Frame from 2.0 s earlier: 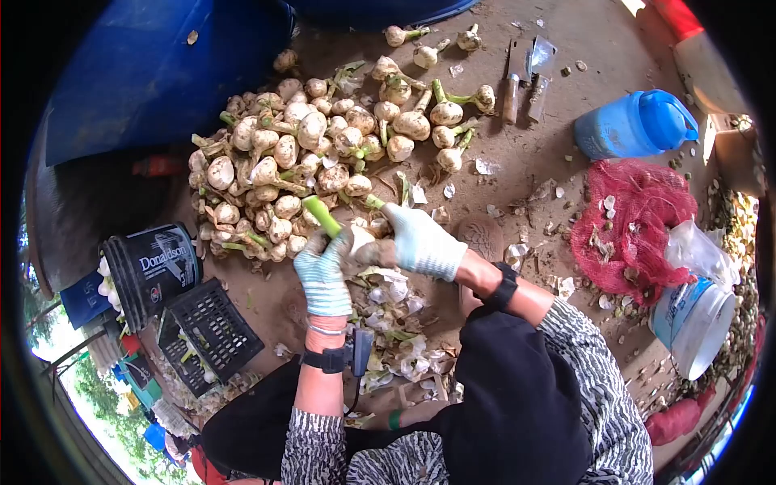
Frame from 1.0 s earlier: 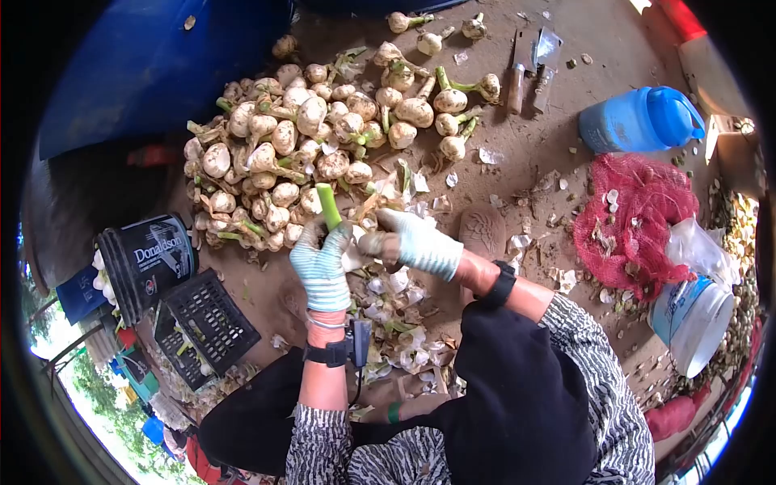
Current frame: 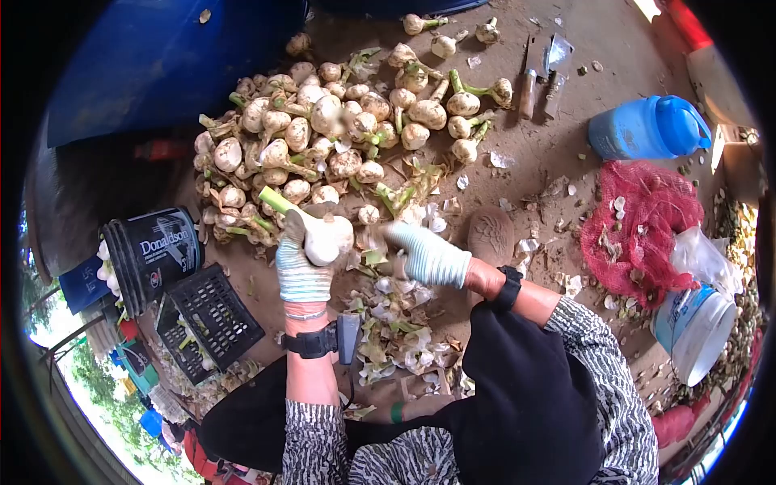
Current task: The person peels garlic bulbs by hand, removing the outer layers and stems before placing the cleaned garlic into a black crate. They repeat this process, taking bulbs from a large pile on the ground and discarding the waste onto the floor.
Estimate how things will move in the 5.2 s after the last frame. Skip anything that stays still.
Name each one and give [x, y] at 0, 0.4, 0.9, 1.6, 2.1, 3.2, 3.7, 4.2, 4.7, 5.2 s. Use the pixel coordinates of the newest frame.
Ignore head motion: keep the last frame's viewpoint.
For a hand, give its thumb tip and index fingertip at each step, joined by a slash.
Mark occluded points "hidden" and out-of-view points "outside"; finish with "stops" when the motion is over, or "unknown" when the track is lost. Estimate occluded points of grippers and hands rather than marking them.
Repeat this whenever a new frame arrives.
small garlic bulb with long stem: [369, 215] [369, 215] [369, 215] [369, 215] [404, 202] [389, 228] [387, 234] [388, 227] [399, 244] [392, 238]
left hand: [282, 215]/[313, 214] [286, 232]/[311, 226] [279, 243]/[303, 235] [300, 271]/[298, 264] [397, 225]/[384, 228] [404, 238]/[386, 206] [406, 246]/[373, 204] [402, 232]/[396, 220] [408, 251]/[398, 223] [414, 233]/[403, 216]
right hand: [389, 262]/[374, 236] [403, 236]/[392, 227] [412, 238]/[403, 230] [386, 211]/[382, 197] [395, 198]/[403, 199] [406, 216]/[398, 211] [404, 227]/[400, 223] [403, 222]/[402, 226] [430, 238]/[423, 236] [429, 220]/[419, 204]

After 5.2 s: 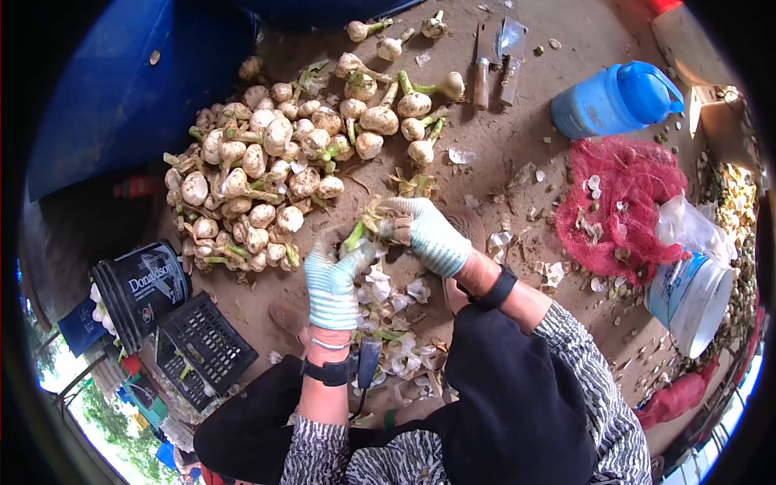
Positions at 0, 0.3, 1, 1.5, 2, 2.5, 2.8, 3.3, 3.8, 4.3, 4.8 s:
small garlic bulb with long stem: [346, 255] [336, 252] [343, 251] [341, 251] [337, 256] [329, 257] [333, 253] [300, 249] [338, 268] [377, 292] [358, 231]
garlic bulb with green stem: [421, 152] [421, 152] [421, 152] [421, 152] [421, 152] [421, 152] [421, 152] [421, 152] [421, 152] [419, 152] [400, 166]
left hand: [366, 247]/[355, 231] [316, 238]/[343, 228] [332, 240]/[341, 235] [331, 240]/[330, 233] [327, 244]/[327, 239] [315, 241]/[319, 234] [328, 239]/[325, 229] [273, 236]/[286, 227] [328, 239]/[337, 241] [375, 269]/[373, 264] [364, 196]/[362, 194]
right hand: [380, 232]/[370, 217] [405, 237]/[384, 217] [356, 258]/[374, 256] [370, 260]/[371, 239] [364, 263]/[353, 245] [364, 259]/[362, 246] [359, 254]/[360, 234] [370, 277]/[367, 267] [360, 232]/[369, 191] [439, 180]/[432, 155] [409, 187]/[415, 157]

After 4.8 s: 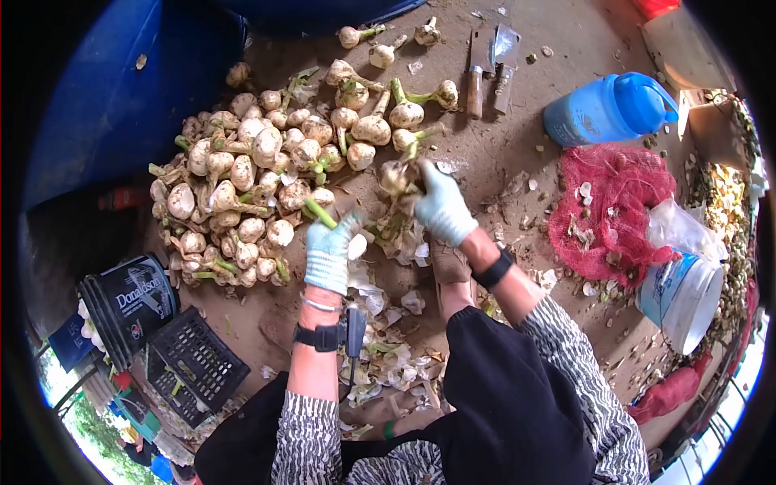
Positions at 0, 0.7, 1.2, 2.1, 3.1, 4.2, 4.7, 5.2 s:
small garlic bulb with long stem: [354, 246] [369, 269] hidden hidden hidden hidden hidden hidden
garlic bulb with green stem: [394, 177] [372, 237] [337, 297] outside outside outside outside [305, 443]
left hand: [360, 211]/[357, 208] [389, 247]/[373, 217] [364, 313]/[345, 255] unknown
right hand: [405, 200]/[411, 169] [384, 213]/[379, 211] [356, 271]/[355, 244] unknown

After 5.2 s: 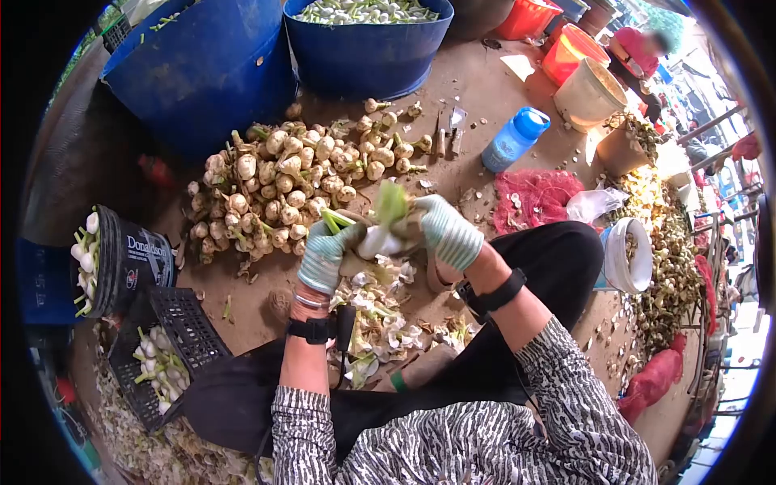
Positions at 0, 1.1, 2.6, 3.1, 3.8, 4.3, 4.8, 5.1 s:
small garlic bulb with long stem: hidden [320, 256] [327, 287] [156, 4] hidden hidden hidden hidden
garlic bulb with green stem: [376, 240] [332, 224] [335, 265] outside hidden hidden hidden hidden
garlic bulb with thick green stem: hidden hidden hidden [371, 192] [344, 243] [348, 279] [328, 283] [317, 285]
left hand: [361, 229]/[363, 224] [307, 219]/[330, 218] [315, 260]/[321, 263] unknown
right hand: [398, 226]/[392, 223] [399, 265]/[391, 246] [361, 166]/[359, 159] [379, 193]/[376, 183] [368, 214]/[362, 210] [362, 261]/[356, 264] [347, 274]/[343, 271] [344, 277]/[338, 270]

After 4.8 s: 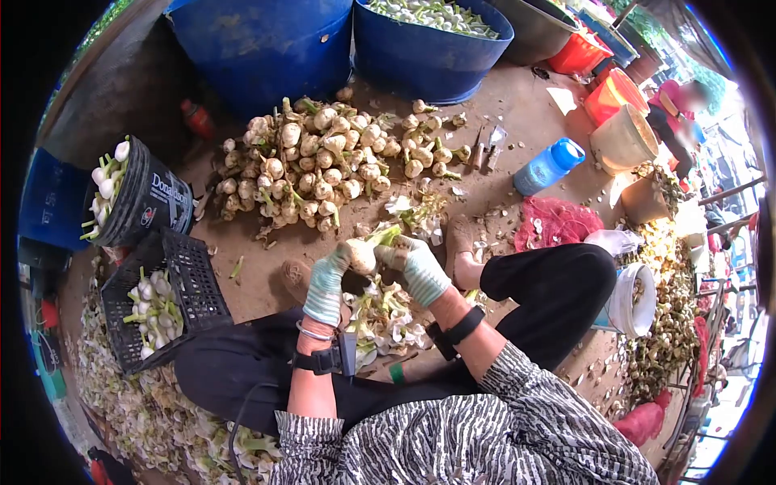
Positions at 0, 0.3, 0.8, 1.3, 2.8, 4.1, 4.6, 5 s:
garlic bulb with thick green stem: [359, 255] [348, 254] [354, 263] [340, 269] [351, 265] hidden hidden hidden
garlic bulb with pale green stem: hidden hidden hidden hidden hidden [395, 250] [383, 280] [378, 275]
left hand: [346, 249]/[360, 249] [332, 247]/[350, 250] [350, 256]/[352, 245] [316, 250]/[337, 249] [326, 239]/[342, 244] [401, 224]/[376, 198] [407, 286]/[382, 256] [390, 288]/[378, 254]
right hand: [380, 250]/[375, 247] [377, 252]/[371, 245] [381, 253]/[374, 245] [408, 266]/[408, 246] [376, 260]/[373, 249] [397, 255]/[396, 250] [397, 263]/[389, 266] [404, 260]/[393, 261]

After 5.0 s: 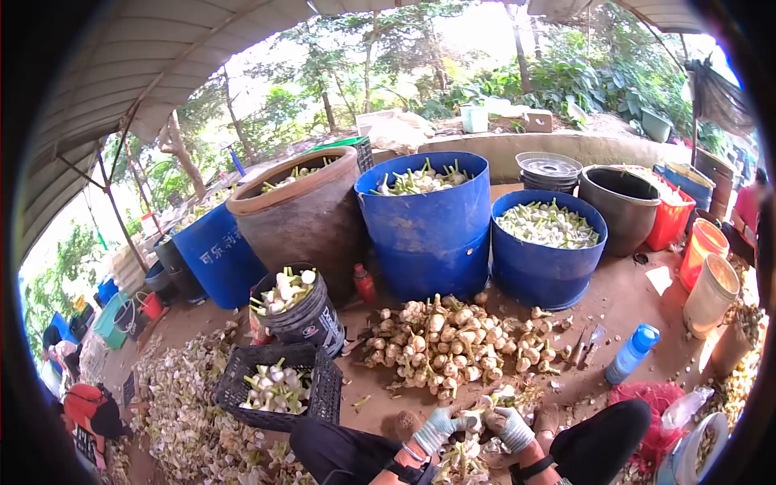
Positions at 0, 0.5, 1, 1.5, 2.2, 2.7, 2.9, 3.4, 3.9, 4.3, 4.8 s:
garlic bulb with pale green stem: [470, 420] [459, 425] [453, 443] [456, 442] [434, 426] [434, 429] [435, 426] [441, 421] [442, 421] [441, 418] [439, 411]
left hand: [475, 423]/[475, 407] [449, 419]/[461, 431] [457, 449]/[450, 440] [458, 429]/[459, 427] [428, 412]/[428, 408] [428, 409]/[427, 412] [424, 406]/[431, 410] [435, 404]/[436, 407] [437, 405]/[435, 408] [426, 399]/[437, 405] [426, 399]/[433, 401]
right hand: [491, 416]/[484, 416] [466, 438]/[464, 430] [470, 443]/[465, 438] [475, 440]/[471, 437] [451, 447]/[460, 423] [440, 440]/[446, 428] [452, 429]/[454, 423] [450, 423]/[450, 415] [451, 422]/[452, 417] [451, 421]/[452, 415] [452, 412]/[453, 410]

